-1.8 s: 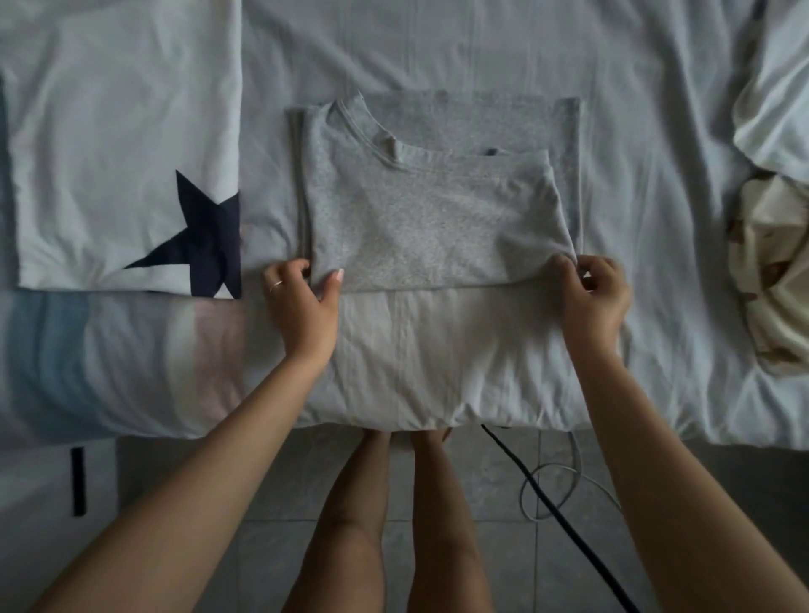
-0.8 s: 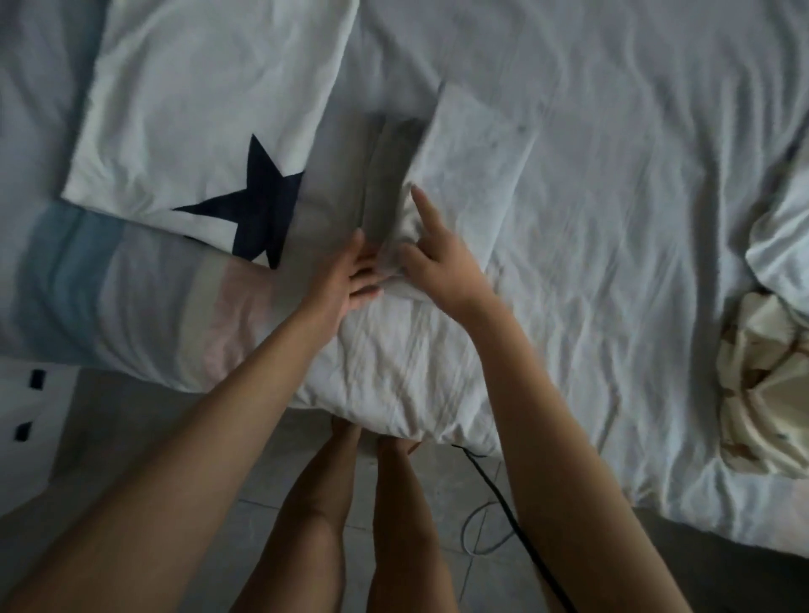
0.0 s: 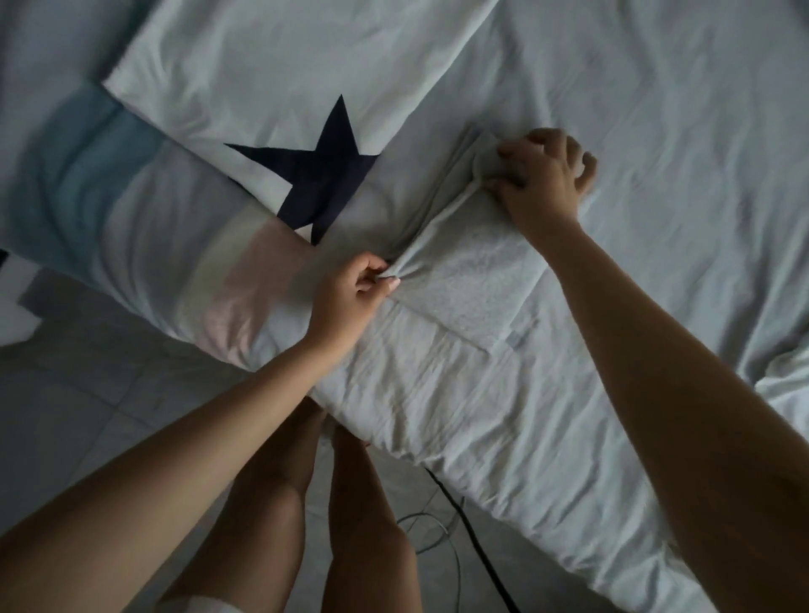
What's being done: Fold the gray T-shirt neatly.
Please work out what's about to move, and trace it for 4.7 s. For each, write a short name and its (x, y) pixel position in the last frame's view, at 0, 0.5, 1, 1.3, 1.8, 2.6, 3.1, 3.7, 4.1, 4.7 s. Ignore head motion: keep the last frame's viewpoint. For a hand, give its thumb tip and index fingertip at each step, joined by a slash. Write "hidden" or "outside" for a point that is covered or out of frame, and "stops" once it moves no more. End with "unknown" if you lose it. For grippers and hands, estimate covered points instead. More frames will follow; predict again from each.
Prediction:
gray T-shirt: (478, 246) (470, 232) (496, 228) (507, 236) (532, 232) (519, 187) (310, 24) (276, 46) (251, 3) (314, 58)
left hand: (397, 279)/(389, 278) (383, 264)/(372, 265) (441, 283)/(433, 222) (460, 265)/(456, 200) (490, 228)/(504, 169) (481, 188)/(475, 155) (236, 76)/(228, 84) (194, 91)/(191, 92) (271, 91)/(235, 37) (403, 300)/(400, 187)
right hand: (495, 175)/(499, 144) (497, 132)/(502, 127) (453, 231)/(456, 188) (534, 156)/(557, 107) (503, 255)/(544, 208) (514, 258)/(525, 215) (328, 164)/(344, 155) (302, 189)/(314, 187) (323, 97)/(338, 49) (476, 271)/(508, 233)

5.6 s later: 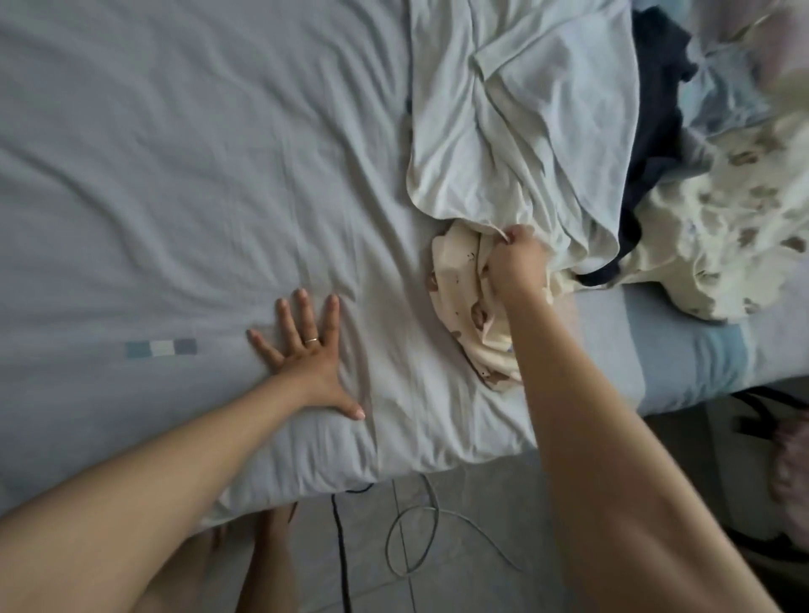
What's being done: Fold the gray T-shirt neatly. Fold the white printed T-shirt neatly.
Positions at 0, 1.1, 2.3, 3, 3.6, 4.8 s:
white T-shirt with pink lettering: (465, 139) outside hidden hidden hidden hidden
right hand: (507, 246)/(500, 238) (173, 291)/(202, 263) unknown

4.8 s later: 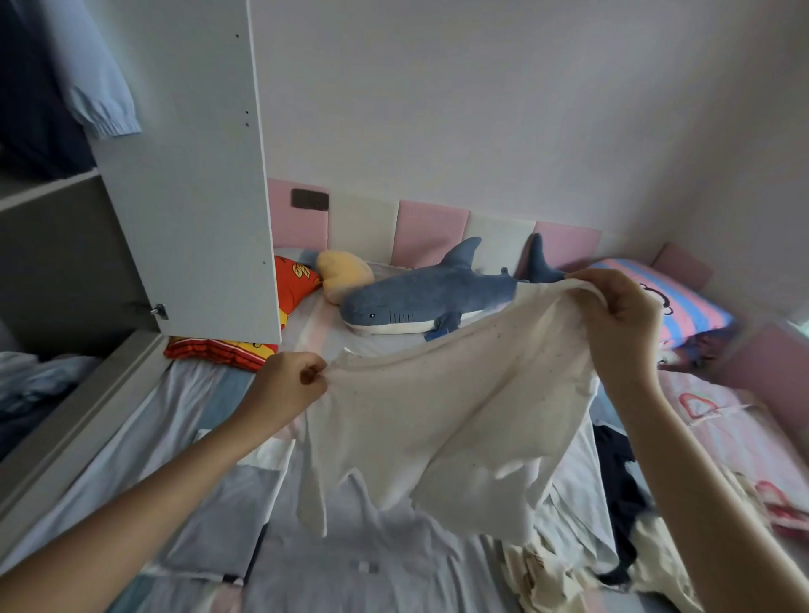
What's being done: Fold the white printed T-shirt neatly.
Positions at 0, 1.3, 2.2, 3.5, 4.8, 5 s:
white T-shirt with pink lettering: (449, 411) (434, 440) (423, 333) (359, 479) (370, 476) (369, 468)
left hand: (317, 381)/(321, 387) (324, 338)/(331, 344) (321, 182)/(323, 179) outside/(252, 611) (365, 412)/(361, 390) (362, 412)/(360, 391)
right hand: (580, 293)/(569, 280) (538, 355)/(543, 383) (580, 250)/(584, 244) outside (390, 405)/(401, 390) (431, 399)/(446, 393)

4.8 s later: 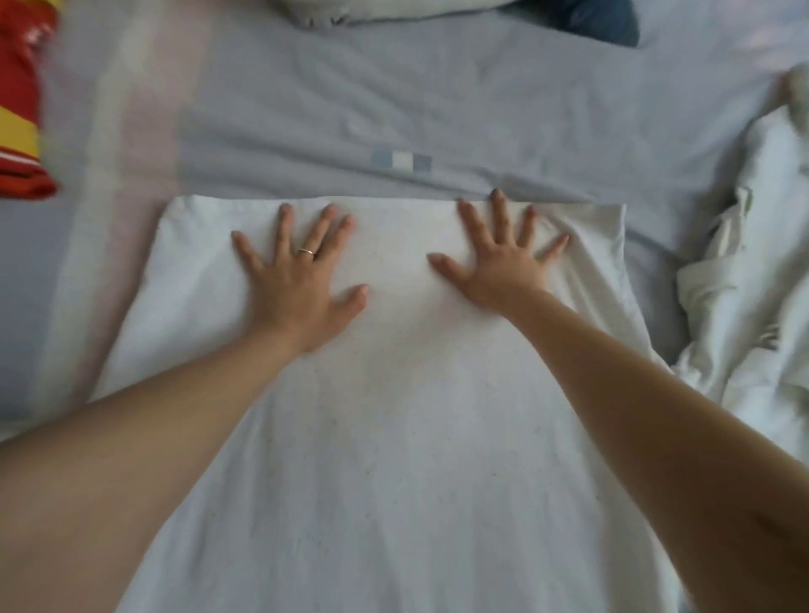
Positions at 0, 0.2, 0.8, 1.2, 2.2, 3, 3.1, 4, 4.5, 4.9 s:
white T-shirt with pink lettering: (398, 468) (394, 454) (392, 443) (391, 452) (344, 423) (327, 413) (324, 413) (345, 450) (370, 534) (371, 553)
left hand: (362, 287)/(342, 217) (354, 285)/(340, 219) (354, 288)/(340, 223) (360, 286)/(346, 223) (228, 309)/(250, 254) (126, 202)/(119, 197) (115, 203)/(112, 204) (171, 251)/(147, 192) (282, 544)/(268, 467) outside
right hand: (432, 256)/(460, 204) (556, 227)/(602, 204) (458, 287)/(454, 240) (471, 230)/(501, 187) (373, 250)/(399, 204) (374, 250)/(399, 204) (374, 250)/(398, 203) (350, 232)/(395, 189) (663, 528)/(691, 455) outside

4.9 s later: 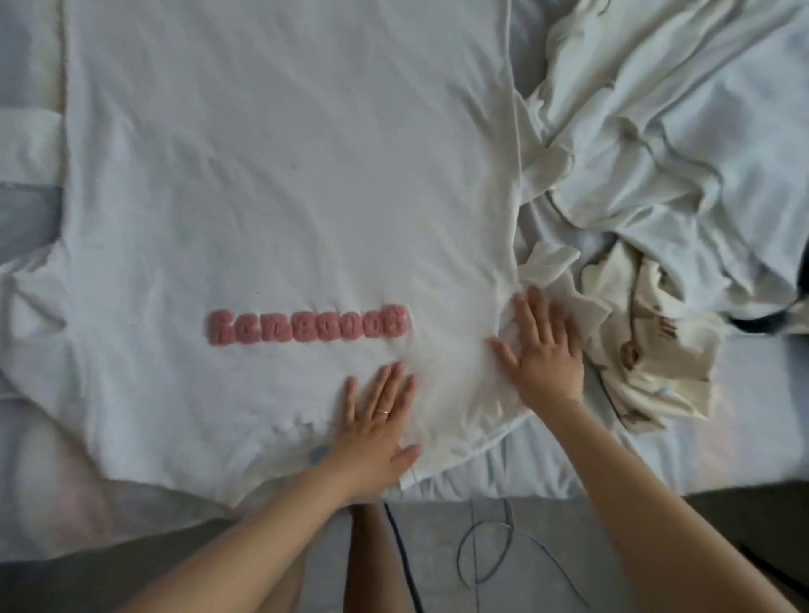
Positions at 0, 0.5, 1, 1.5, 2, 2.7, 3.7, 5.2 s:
white T-shirt with pink lettering: (297, 209) (313, 227) (303, 229) (299, 241) (298, 244) (302, 245) (270, 220) (212, 235)
left hand: (417, 442)/(413, 374) (488, 352)/(489, 317) (378, 298)/(440, 322) (425, 393)/(413, 386) (368, 370)/(371, 362) (430, 389)/(389, 320) outside outside
right hand: (496, 339)/(521, 296) (594, 316)/(591, 316) (486, 317)/(466, 278) (457, 268)/(455, 264) (453, 243)/(451, 233) (426, 323)/(438, 275) (191, 400)/(175, 340) (31, 290)/(34, 299)

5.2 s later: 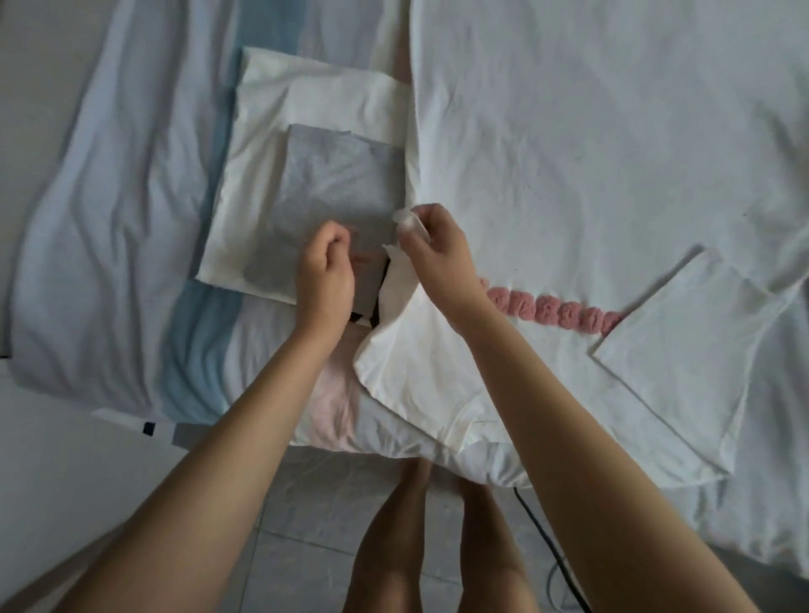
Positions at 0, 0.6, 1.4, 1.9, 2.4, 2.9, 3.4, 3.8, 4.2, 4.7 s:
white T-shirt with pink lettering: (588, 209) (526, 208) (537, 202) (520, 215) (500, 210) (511, 209) (530, 185) (575, 212) (567, 220) (591, 240)
left hand: (336, 245)/(351, 253) (379, 263)/(386, 236) (258, 307)/(256, 309) (263, 290)/(254, 295) (239, 273)/(223, 305) (241, 275)/(236, 303) (469, 343)/(451, 312) (373, 387)/(377, 361) (378, 405)/(399, 346) (389, 381)/(421, 350)
right hand: (404, 224)/(406, 231) (381, 229)/(377, 224) (347, 195)/(343, 178) (300, 196)/(299, 194) (304, 178)/(302, 176) (317, 172)/(307, 166) (492, 265)/(448, 274) (483, 322)/(488, 291) (468, 375)/(464, 326) (648, 493)/(654, 423)

